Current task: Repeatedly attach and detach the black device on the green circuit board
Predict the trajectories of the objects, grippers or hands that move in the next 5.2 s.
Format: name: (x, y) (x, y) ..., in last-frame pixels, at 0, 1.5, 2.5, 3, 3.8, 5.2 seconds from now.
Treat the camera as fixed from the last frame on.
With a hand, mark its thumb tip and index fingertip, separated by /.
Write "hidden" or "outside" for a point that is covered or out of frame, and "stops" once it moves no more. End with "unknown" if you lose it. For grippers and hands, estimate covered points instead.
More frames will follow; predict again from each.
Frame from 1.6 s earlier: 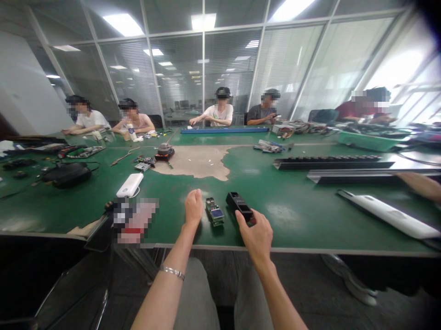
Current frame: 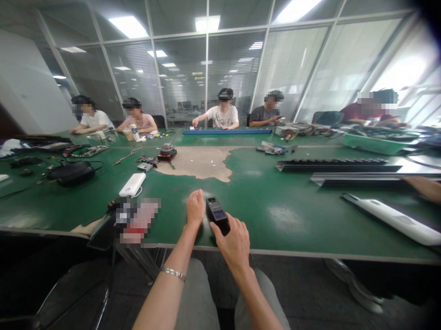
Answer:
black plastic device casing: (218, 214) (239, 206) (239, 208) (231, 199) (216, 206) (216, 211)
right hand: (215, 223)/(225, 214) (239, 212)/(245, 207) (238, 215)/(246, 212) (233, 208)/(238, 206) (214, 213)/(222, 210) (214, 217)/(221, 213)

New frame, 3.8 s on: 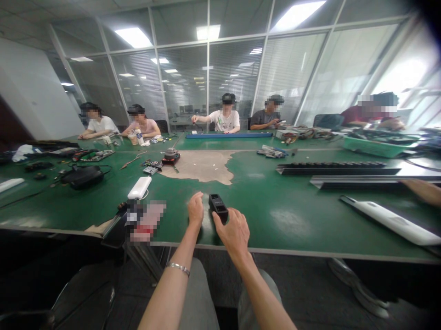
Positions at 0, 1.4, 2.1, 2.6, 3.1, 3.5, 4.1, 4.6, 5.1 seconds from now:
black plastic device casing: (218, 207) (219, 212) (241, 207) (240, 211) (240, 212) (240, 212) (219, 204) (219, 213) (219, 213)
right hand: (217, 214)/(225, 211) (217, 217)/(223, 214) (240, 213)/(247, 209) (239, 219)/(249, 212) (239, 219)/(249, 215) (239, 218)/(247, 216) (219, 211)/(226, 208) (218, 218)/(226, 214) (215, 219)/(229, 208)

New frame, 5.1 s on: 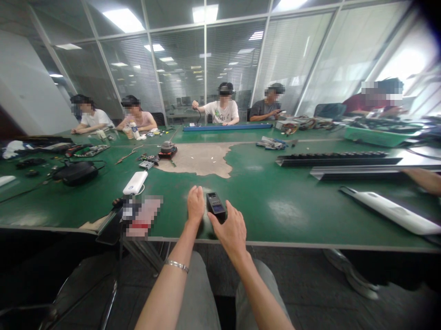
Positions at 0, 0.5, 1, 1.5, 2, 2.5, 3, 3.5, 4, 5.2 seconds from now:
black plastic device casing: (216, 207) (216, 207) (217, 200) (241, 198) (239, 203) (240, 204) (226, 196) (215, 203) (216, 209) (217, 204)
right hand: (213, 214)/(228, 202) (215, 214)/(221, 209) (216, 207)/(222, 201) (239, 204)/(248, 199) (236, 211)/(251, 201) (239, 212)/(247, 204) (227, 204)/(235, 198) (213, 208)/(220, 202) (214, 216)/(223, 206) (215, 211)/(222, 203)

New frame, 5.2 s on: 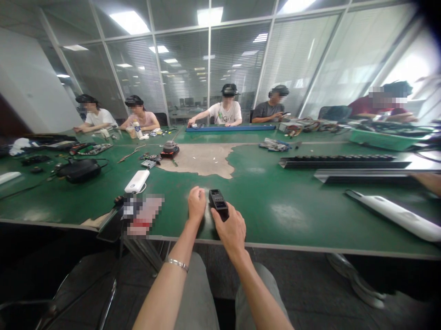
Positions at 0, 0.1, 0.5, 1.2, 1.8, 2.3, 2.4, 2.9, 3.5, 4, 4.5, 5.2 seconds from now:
black plastic device casing: (218, 204) (219, 202) (237, 198) (238, 205) (239, 206) (239, 202) (235, 197) (220, 199) (219, 207) (219, 207) (219, 206) (231, 193)
right hand: (216, 210)/(223, 203) (217, 208)/(224, 201) (236, 205)/(243, 198) (237, 213)/(248, 203) (237, 213)/(252, 204) (238, 208)/(246, 203) (236, 206)/(243, 200) (217, 206)/(226, 200) (218, 215)/(226, 206) (217, 214)/(228, 206) (217, 214)/(223, 209) (231, 204)/(238, 196)

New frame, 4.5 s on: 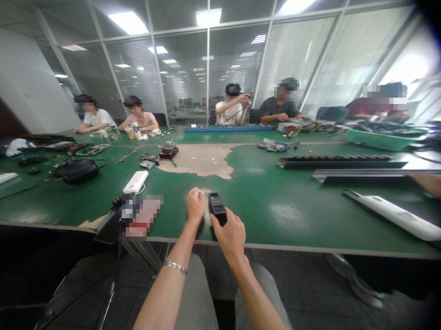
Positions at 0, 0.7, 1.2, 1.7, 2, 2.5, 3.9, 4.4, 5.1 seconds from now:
black plastic device casing: (218, 207) (230, 194) (237, 205) (238, 206) (238, 207) (238, 206) (215, 210) stops
right hand: (215, 215)/(221, 210) (230, 205)/(236, 197) (237, 212)/(244, 206) (237, 214)/(251, 204) (239, 215)/(248, 206) (238, 213)/(247, 207) (212, 219)/(227, 206) (214, 219)/(226, 208) (214, 216)/(221, 210)

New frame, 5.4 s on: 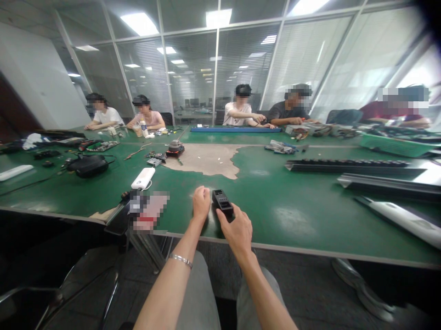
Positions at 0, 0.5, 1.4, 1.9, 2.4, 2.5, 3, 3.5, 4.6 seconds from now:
black plastic device casing: (223, 204) (244, 200) (246, 207) (243, 207) (243, 207) (243, 206) (238, 197) (225, 203) (224, 203)
left hand: (208, 189)/(210, 191) (205, 195)/(212, 192) (207, 199)/(214, 198) (212, 198)/(215, 196) (211, 200)/(215, 192) (210, 200)/(214, 192) (209, 194)/(211, 189) stops
right hand: (222, 210)/(228, 204) (243, 208)/(251, 202) (244, 213)/(257, 206) (244, 214)/(252, 206) (243, 214)/(255, 205) (243, 215)/(253, 206) (240, 207)/(248, 200) (223, 208)/(231, 202) (218, 209)/(235, 198)

